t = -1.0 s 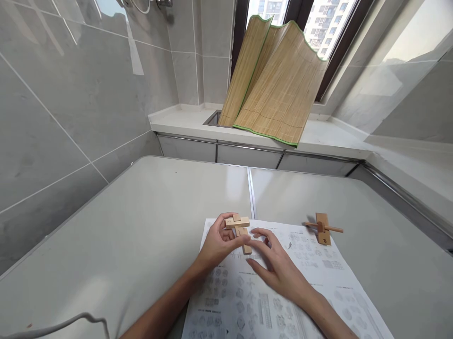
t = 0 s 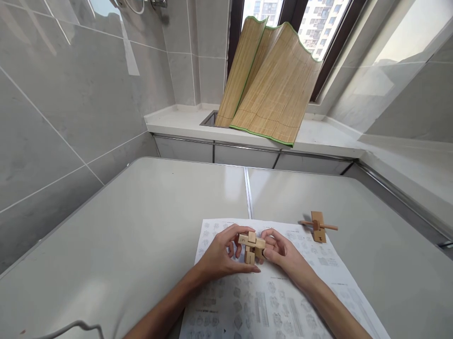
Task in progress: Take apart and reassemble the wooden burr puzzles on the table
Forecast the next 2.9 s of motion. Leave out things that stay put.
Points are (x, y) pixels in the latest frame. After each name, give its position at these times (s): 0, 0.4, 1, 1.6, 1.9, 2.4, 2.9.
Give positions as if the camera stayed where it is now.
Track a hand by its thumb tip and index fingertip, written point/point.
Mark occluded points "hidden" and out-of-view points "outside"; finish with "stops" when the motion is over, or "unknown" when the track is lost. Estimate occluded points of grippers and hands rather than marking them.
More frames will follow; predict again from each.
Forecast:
light wooden burr puzzle: (251, 247) (250, 245) (248, 241) (254, 247) (252, 244) (253, 246) (292, 220)
left hand: (261, 276)/(255, 236) (262, 273)/(254, 235) (261, 265)/(251, 232) (263, 272)/(257, 238) (262, 271)/(254, 234) (263, 267)/(256, 231) (255, 249)/(250, 228)
right hand: (264, 249)/(264, 243) (264, 243)/(264, 243) (263, 241)/(266, 244) (263, 247)/(263, 240) (261, 241)/(254, 241) (262, 237)/(262, 257) (290, 220)/(287, 225)

